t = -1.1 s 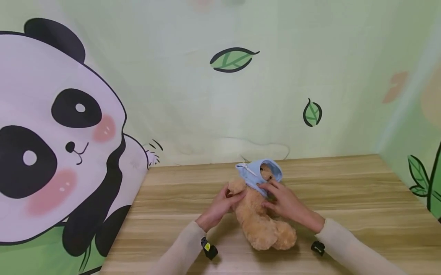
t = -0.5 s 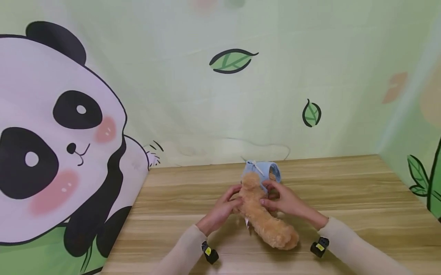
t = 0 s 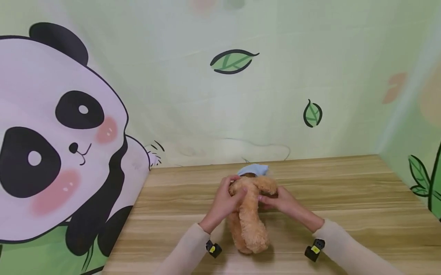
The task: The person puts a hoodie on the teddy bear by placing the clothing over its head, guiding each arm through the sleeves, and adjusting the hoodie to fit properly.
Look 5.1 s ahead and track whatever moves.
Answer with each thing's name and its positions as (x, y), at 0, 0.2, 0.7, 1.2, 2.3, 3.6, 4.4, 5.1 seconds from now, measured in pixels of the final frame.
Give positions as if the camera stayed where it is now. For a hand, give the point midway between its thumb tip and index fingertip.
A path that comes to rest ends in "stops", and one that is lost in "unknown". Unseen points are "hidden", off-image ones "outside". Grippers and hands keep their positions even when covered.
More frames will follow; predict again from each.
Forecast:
tan teddy bear: (249, 205) (252, 205) (259, 206) (263, 208) (262, 206) (262, 211) stops
light blue toy hoodie: (254, 170) (255, 172) (259, 174) (259, 175) (257, 174) (257, 177) (258, 181) (259, 184)
left hand: (239, 179) (239, 180) (246, 189) (245, 180) (245, 174) (251, 191) (250, 197) (251, 197)
right hand: (253, 187) (258, 184) (264, 185) (268, 181) (259, 174) (260, 192) (265, 198) (263, 200)

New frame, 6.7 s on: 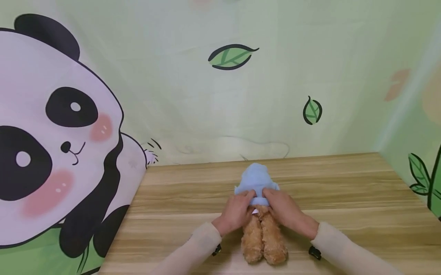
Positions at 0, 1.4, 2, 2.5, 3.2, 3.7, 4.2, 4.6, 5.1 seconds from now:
light blue toy hoodie: (257, 183) (258, 195) (259, 191) (260, 191) (259, 192) stops
left hand: (250, 198) (245, 210) (244, 186) (249, 175) (249, 178) (249, 176) (249, 179) (249, 176) (249, 180)
right hand: (259, 196) (265, 214) (262, 187) (258, 176) (256, 178) stops

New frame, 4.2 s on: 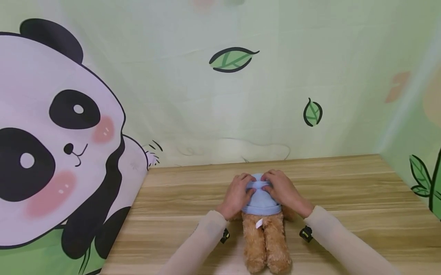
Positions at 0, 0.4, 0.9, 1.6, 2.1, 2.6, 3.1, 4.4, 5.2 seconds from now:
left hand: (250, 181) (249, 178) (250, 182) (250, 182) (249, 179) (250, 181) (250, 183) (246, 190) (251, 207)
right hand: (257, 181) (256, 178) (256, 181) (256, 180) (256, 179) (256, 181) (257, 181) (260, 187) (265, 209)

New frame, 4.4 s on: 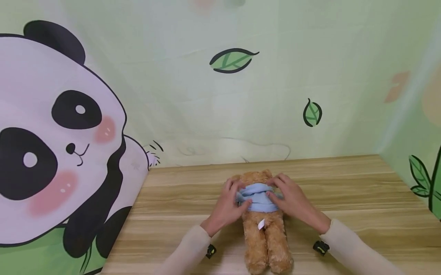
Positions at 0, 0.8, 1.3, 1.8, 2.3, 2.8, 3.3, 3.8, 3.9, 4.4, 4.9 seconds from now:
tan teddy bear: (263, 218) (263, 219) (263, 219) (263, 221) (263, 219) (262, 218) (261, 208) (264, 205) stops
light blue toy hoodie: (259, 198) (260, 200) (260, 201) (260, 201) (258, 197) (257, 195) (261, 186) (266, 181) (266, 181) (260, 185) (258, 186)
left hand: (246, 190) (251, 207) (251, 210) (247, 210) (233, 192) (243, 194) (241, 188) (251, 189) (250, 189) (250, 193) (247, 193)
right hand: (260, 187) (265, 209) (263, 209) (267, 213) (260, 194) (254, 195) (259, 186) (263, 182) (263, 183) (264, 190) (267, 186)

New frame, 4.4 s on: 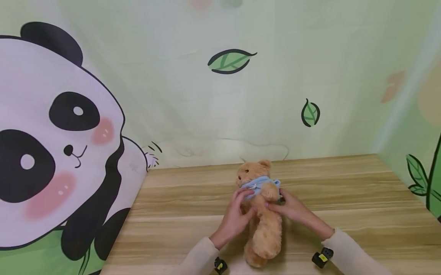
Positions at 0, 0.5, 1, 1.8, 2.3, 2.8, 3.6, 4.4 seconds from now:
light blue toy hoodie: (259, 186) (257, 187) (257, 187) (258, 186) (260, 190) (261, 197) (261, 191) (264, 190)
left hand: (249, 194) (246, 193) (247, 191) (251, 193) (252, 198) (250, 200) (251, 197) (260, 197)

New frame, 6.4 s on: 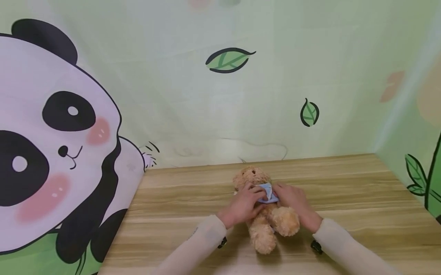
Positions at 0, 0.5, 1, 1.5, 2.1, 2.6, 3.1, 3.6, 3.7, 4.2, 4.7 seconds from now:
right hand: (269, 191) (269, 192) (269, 196) (272, 197) (280, 191) (276, 189) (278, 188) (280, 187) (280, 186) (275, 187) (282, 185)

